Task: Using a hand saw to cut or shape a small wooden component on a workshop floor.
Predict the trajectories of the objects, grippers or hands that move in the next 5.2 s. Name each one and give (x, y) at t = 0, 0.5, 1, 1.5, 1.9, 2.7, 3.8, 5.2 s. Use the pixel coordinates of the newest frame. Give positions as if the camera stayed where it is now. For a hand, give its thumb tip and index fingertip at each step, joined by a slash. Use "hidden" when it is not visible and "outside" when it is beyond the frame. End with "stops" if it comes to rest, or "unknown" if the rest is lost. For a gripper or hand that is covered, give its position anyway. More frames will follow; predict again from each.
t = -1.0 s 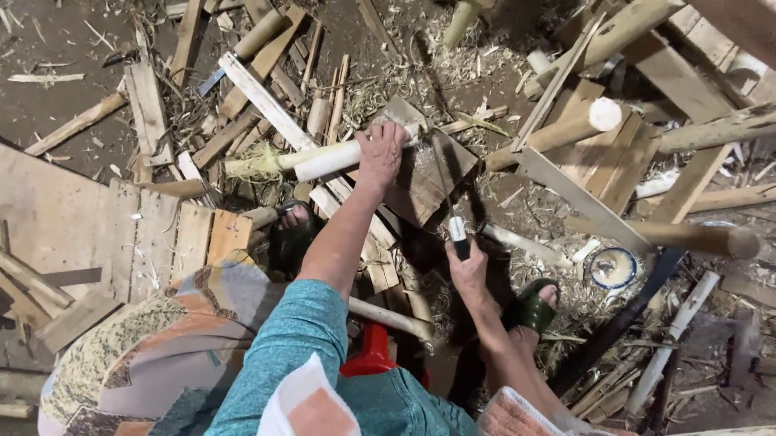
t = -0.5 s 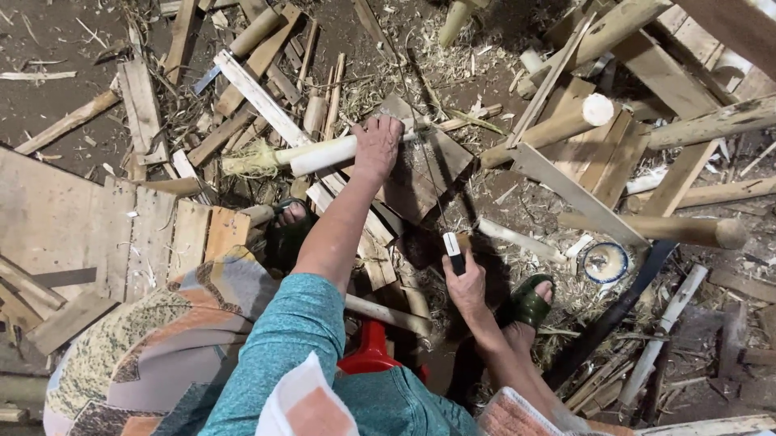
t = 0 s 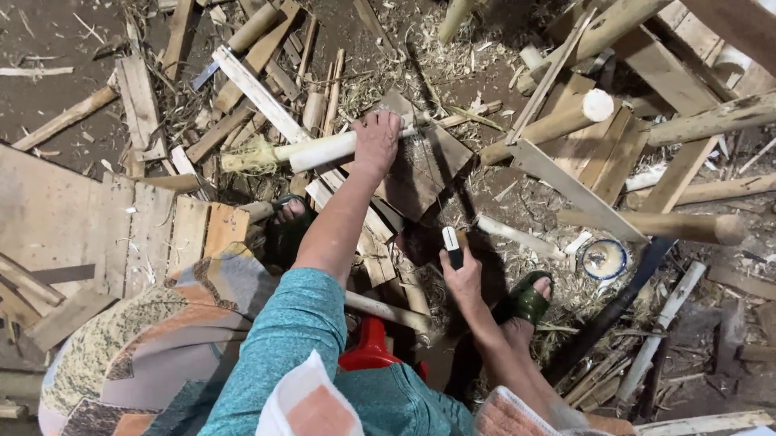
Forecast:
hand saw with black and white handle: (439, 194) (436, 184) (434, 164) (437, 176) (436, 158) (428, 131) (431, 140) (431, 117)
right hand: (443, 251)/(451, 254) (441, 244)/(447, 241) (443, 234)/(447, 239) (442, 236)/(450, 243) (447, 224)/(454, 230) (437, 198)/(440, 204) (434, 203)/(444, 203) (434, 182)/(436, 191)

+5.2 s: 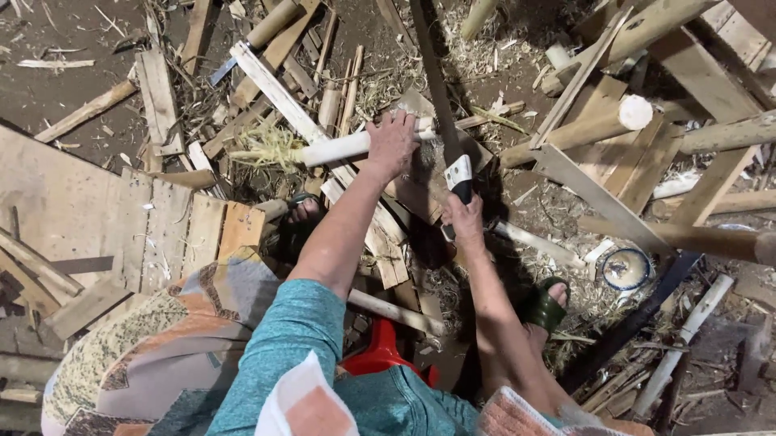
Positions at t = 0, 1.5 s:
hand saw with black and white handle: (446, 125) (459, 191)
right hand: (447, 191)/(449, 201) (469, 254)/(479, 248)

